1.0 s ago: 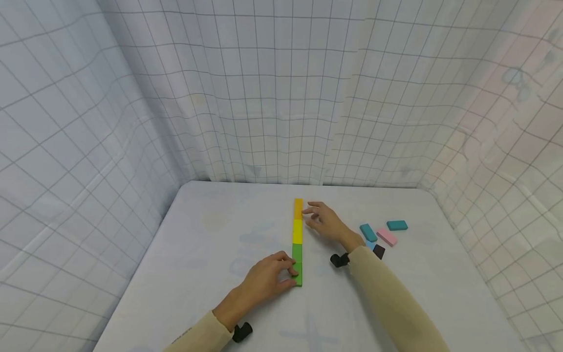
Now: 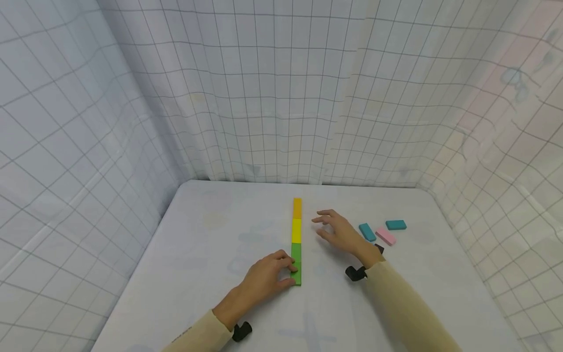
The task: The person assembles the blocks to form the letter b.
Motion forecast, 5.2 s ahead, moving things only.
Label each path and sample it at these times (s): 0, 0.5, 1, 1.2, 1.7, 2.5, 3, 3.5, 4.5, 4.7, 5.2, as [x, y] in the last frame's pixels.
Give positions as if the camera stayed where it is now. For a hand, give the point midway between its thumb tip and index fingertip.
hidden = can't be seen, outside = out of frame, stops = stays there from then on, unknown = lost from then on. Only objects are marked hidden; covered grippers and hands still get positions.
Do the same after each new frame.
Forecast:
teal block: [367, 232] [367, 232] [367, 232] [367, 232] [367, 232] [367, 230] [365, 230] [362, 229] [346, 229] [343, 229] [336, 231]
right hand: [306, 226] [324, 227] [342, 225] [347, 225] [352, 228] [353, 229] [352, 229] [349, 227] [332, 227] [329, 229] [322, 230]

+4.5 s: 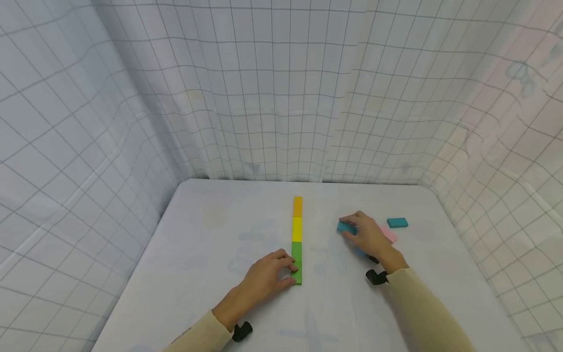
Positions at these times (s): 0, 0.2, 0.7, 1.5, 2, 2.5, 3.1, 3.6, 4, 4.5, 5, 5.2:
teal block: [347, 228] [343, 228] [336, 229] [324, 230] [317, 230] [313, 231] stops
right hand: [332, 226] [330, 227] [322, 228] [310, 229] [303, 230] [300, 231] [299, 232] [299, 231] [299, 231] [298, 231] [304, 231] [310, 232]

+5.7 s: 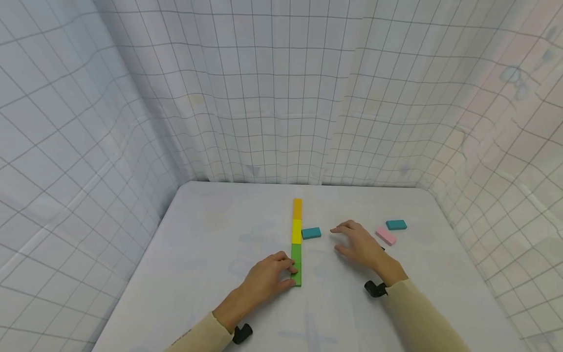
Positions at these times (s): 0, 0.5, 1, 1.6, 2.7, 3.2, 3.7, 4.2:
right hand: [324, 240] [339, 247] [348, 251] [354, 252] [351, 251] stops

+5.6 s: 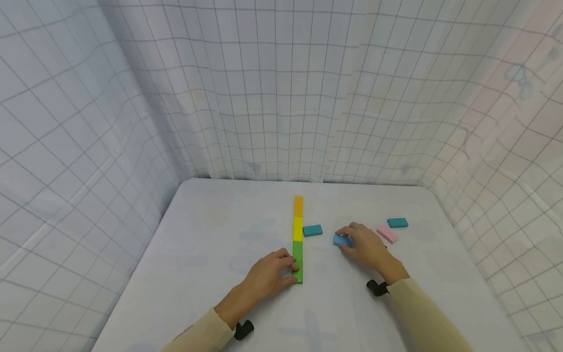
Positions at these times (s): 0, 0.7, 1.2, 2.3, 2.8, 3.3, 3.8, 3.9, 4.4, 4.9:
light blue block: [342, 241] [335, 235] stops
right hand: [329, 240] [322, 235] [320, 234] [320, 234] [320, 235] [329, 237] [352, 249] [354, 250] [360, 253] [363, 253]

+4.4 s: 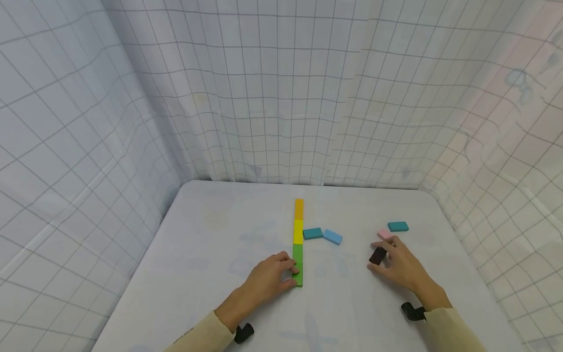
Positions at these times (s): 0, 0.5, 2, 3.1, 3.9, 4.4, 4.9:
dark brown block: [377, 255] [379, 256] [376, 256] [370, 256] [357, 252] [351, 252] [346, 254]
right hand: [360, 257] [363, 256] [362, 256] [355, 255] [344, 251] [337, 252] [333, 254]

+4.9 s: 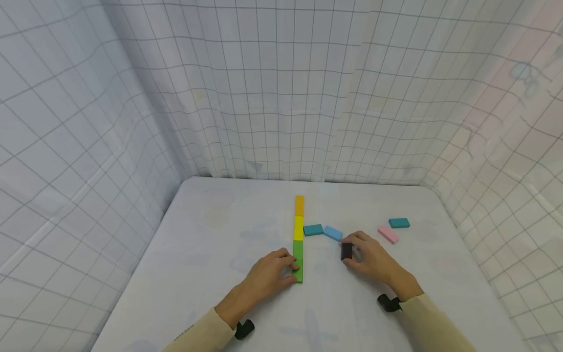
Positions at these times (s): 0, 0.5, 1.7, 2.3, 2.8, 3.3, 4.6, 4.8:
right hand: [333, 251] [332, 252] [335, 254] [335, 253] [335, 253] [335, 252] [361, 239] [365, 238]

